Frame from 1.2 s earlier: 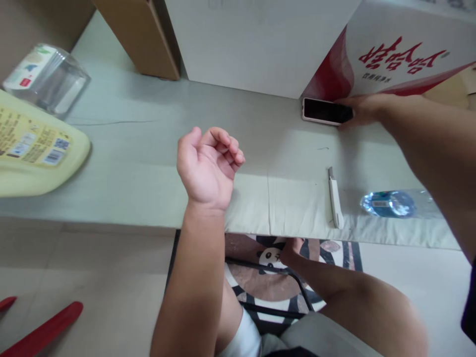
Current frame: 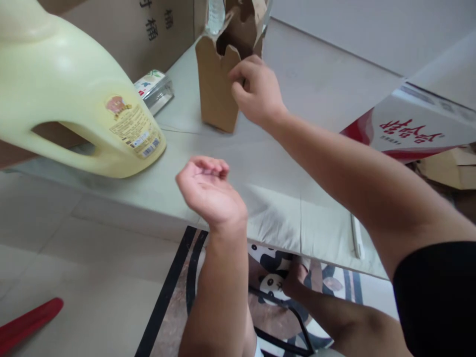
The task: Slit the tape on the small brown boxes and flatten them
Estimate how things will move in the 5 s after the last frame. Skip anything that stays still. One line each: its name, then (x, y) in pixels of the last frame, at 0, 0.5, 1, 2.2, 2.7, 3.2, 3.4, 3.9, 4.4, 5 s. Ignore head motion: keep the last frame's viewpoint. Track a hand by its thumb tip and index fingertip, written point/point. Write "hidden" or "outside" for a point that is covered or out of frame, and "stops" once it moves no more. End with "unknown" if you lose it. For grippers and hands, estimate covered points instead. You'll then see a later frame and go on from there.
small brown cardboard box: (225, 69) (422, 242) outside outside outside outside outside outside outside outside
left hand: (189, 163)/(207, 171) (264, 145)/(286, 145) (330, 156)/(372, 197) (333, 184)/(354, 180) (296, 169)/(303, 157) (336, 174)/(330, 182) (341, 179)/(331, 197) (329, 188)/(317, 192) (363, 188)/(353, 161) (355, 181)/(333, 160)
right hand: (239, 85)/(233, 86) (440, 271)/(411, 272) (460, 268)/(455, 271) (439, 268)/(413, 246) (402, 249)/(380, 220) (391, 262)/(412, 222) (410, 264)/(438, 231) (401, 252)/(402, 225) (396, 270)/(403, 237) (403, 261)/(411, 227)

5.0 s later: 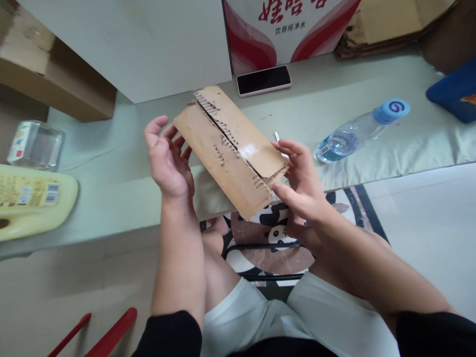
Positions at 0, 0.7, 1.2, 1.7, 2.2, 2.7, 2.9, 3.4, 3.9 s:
small brown cardboard box: (229, 151) (243, 157) (236, 170) (239, 175) (246, 170) (247, 173) (247, 173) (240, 170) (247, 172)
left hand: (167, 139)/(164, 122) (213, 155)/(196, 124) (188, 146)/(179, 113) (195, 149)/(194, 124) (194, 153)/(194, 116) (200, 146)/(209, 143) (206, 145)/(209, 142) (205, 147)/(209, 143) (201, 147)/(205, 142)
right hand: (268, 188)/(275, 146) (292, 172)/(275, 151) (276, 189)/(265, 164) (295, 183)/(273, 164) (310, 164)/(294, 151) (292, 177)/(285, 181) (290, 172)/(284, 177) (270, 200)/(253, 191) (288, 163)/(285, 153)

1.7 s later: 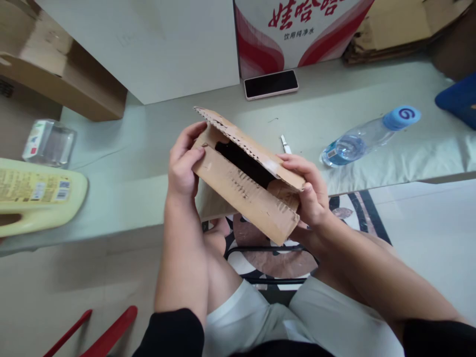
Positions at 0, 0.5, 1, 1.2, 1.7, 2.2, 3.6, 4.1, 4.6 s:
small brown cardboard box: (247, 177) (254, 172) (256, 175) (255, 175) (248, 171) (254, 174) (260, 166) stops
white utility knife: (286, 146) (286, 146) (286, 146) (286, 146) (286, 146) (287, 147) (329, 171) (341, 175) (351, 185)
left hand: (205, 150)/(204, 125) (204, 154)/(205, 118) (210, 148)/(218, 144) (216, 147)/(218, 143) (215, 148)/(218, 144) (210, 149)/(214, 143) (250, 162)/(237, 146) (267, 174)/(244, 145) (269, 178)/(247, 146)
right hand: (304, 186)/(282, 167) (319, 168)/(303, 154) (300, 180)/(293, 184) (299, 176)/(292, 180) (277, 202)/(261, 193) (294, 166)/(291, 156) (308, 185)/(315, 172) (358, 176)/(342, 172) (339, 181)/(319, 179)

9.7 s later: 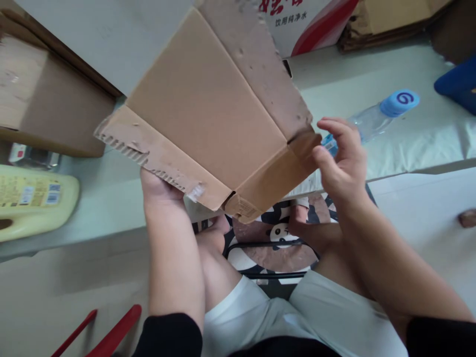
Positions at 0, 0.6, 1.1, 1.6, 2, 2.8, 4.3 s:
small brown cardboard box: (212, 114) (191, 121) hidden hidden hidden hidden hidden
small brown cardboard box: (51, 99) (51, 99) (51, 99) (51, 99) (51, 99) (51, 99) (230, 162)
left hand: (136, 130)/(178, 136) (104, 132)/(142, 130) (93, 133)/(149, 120) (113, 127)/(166, 131) (117, 118)/(174, 130) outside/(40, 187) (89, 136)/(117, 123)
right hand: (312, 147)/(315, 128) (277, 161)/(285, 164) unknown

